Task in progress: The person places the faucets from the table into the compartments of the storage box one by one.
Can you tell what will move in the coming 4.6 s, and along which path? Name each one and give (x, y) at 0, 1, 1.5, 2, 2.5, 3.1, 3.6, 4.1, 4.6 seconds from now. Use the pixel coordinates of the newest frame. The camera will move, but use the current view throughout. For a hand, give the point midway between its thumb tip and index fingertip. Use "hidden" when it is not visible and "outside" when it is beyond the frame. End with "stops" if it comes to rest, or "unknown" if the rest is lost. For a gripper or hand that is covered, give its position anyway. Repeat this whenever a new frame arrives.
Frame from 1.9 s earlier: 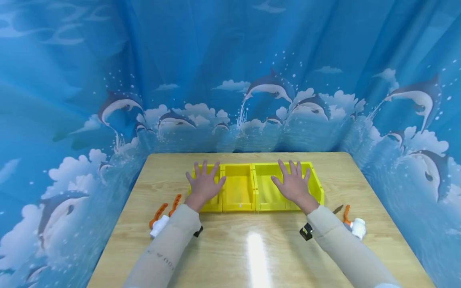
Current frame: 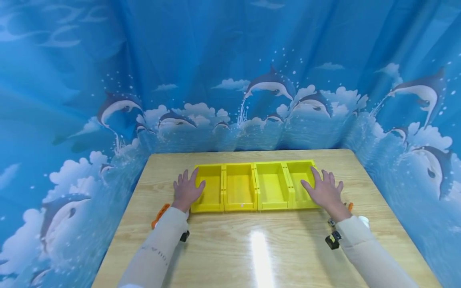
right hand: (307, 175) (328, 178) (339, 179) (345, 186) (353, 192) (355, 203) (356, 208) (354, 212) unknown

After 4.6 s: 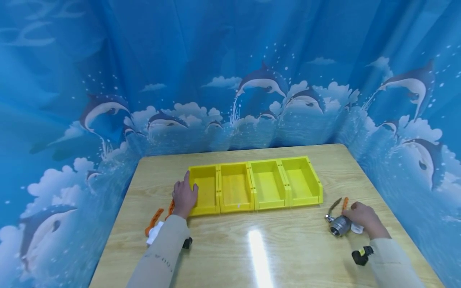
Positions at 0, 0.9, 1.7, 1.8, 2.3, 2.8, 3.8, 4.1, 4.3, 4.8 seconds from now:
white plastic faucet with orange handle: (354, 223) (355, 224) (355, 223) (355, 223) (355, 221) (355, 215) (341, 193) (338, 193) (334, 192) (329, 190)

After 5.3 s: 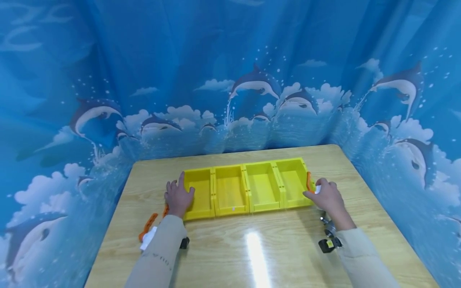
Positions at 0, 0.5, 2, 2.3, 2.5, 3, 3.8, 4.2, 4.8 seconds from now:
white plastic faucet with orange handle: (318, 190) (312, 188) (304, 186) (302, 186) (300, 185) (298, 186) (297, 183) stops
right hand: (311, 190) (306, 188) (298, 186) (297, 186) (295, 186) (293, 185) (291, 181) stops

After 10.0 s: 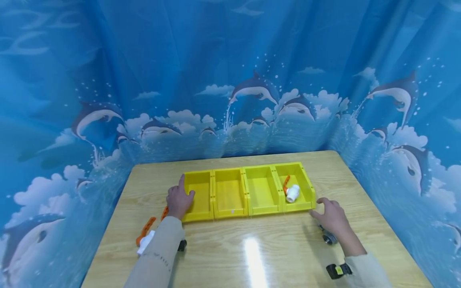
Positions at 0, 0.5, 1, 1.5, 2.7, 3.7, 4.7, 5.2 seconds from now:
gray metal faucet with lever handle: (328, 235) (328, 235) (328, 235) (327, 228) (326, 226) (327, 224) (325, 219) (324, 218)
right hand: (315, 208) (315, 216) (318, 223) (318, 228) (318, 231) (320, 232) (317, 223) (315, 223)

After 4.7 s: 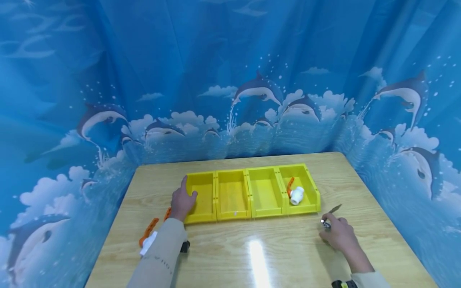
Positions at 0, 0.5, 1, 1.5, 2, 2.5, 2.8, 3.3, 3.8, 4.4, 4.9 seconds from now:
gray metal faucet with lever handle: (326, 226) (325, 224) (321, 223) (319, 222) (315, 220) (314, 220) (312, 220) (310, 218) (308, 217) (307, 215) (296, 212)
right hand: (322, 227) (320, 226) (317, 224) (315, 222) (312, 221) (309, 220) (308, 221) (306, 220) (303, 218) (301, 216) (291, 212)

